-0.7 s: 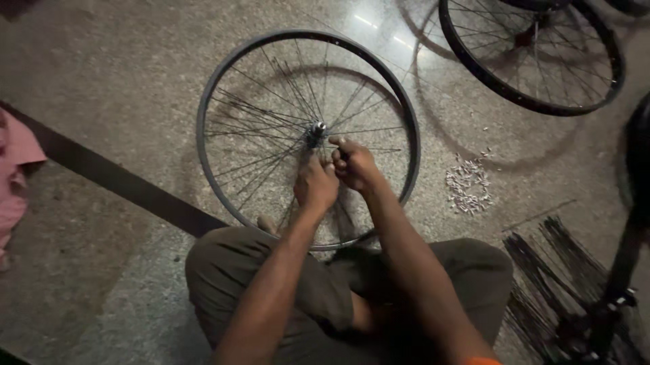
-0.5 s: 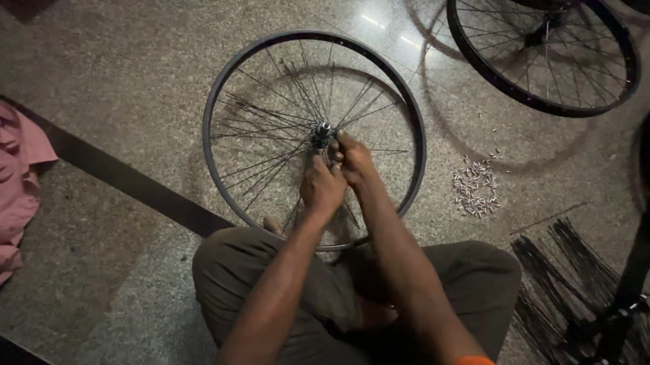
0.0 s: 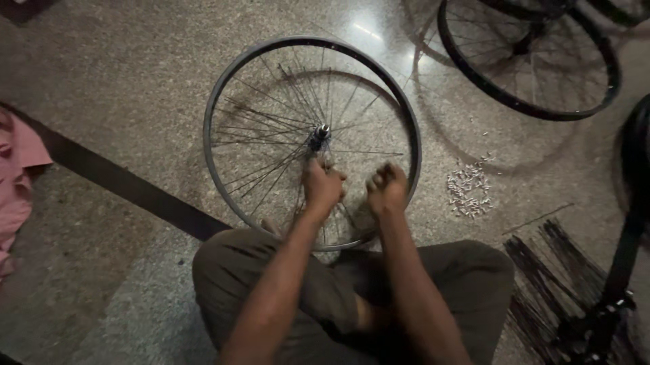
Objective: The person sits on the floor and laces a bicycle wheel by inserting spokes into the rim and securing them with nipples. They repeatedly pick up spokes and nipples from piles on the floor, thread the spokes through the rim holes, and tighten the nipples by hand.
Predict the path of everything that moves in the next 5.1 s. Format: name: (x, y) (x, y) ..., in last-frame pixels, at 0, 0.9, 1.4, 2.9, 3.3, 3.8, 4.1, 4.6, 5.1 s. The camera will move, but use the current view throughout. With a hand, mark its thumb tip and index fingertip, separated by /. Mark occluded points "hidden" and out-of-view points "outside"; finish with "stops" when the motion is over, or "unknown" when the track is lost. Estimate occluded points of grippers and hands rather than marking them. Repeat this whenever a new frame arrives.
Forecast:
partly laced bicycle wheel: (313, 143) (324, 158) (330, 161) (325, 153) (326, 161) (324, 159) (329, 166) (333, 166) (334, 163)
left hand: (335, 167)/(330, 163) (366, 233)/(361, 232) (383, 226)/(381, 224) (385, 215)/(383, 224) (379, 226)/(376, 220) (378, 204)/(374, 203) (386, 218)/(376, 215) (395, 227)/(386, 230) (400, 230)/(392, 229)
right hand: (393, 164)/(388, 168) (421, 228)/(415, 217) (442, 225)/(440, 215) (390, 232)/(397, 231) (388, 233)/(394, 228) (387, 230)/(392, 228) (393, 236)/(397, 230) stops

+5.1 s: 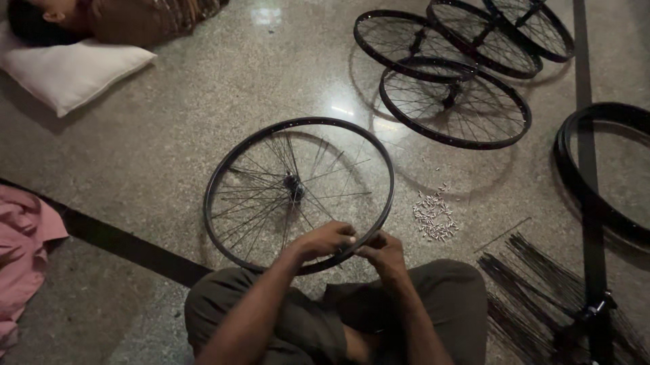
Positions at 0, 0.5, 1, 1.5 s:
left hand: (359, 242)/(356, 245) (360, 240)/(352, 245) (354, 247)/(353, 240) (333, 262)/(334, 234)

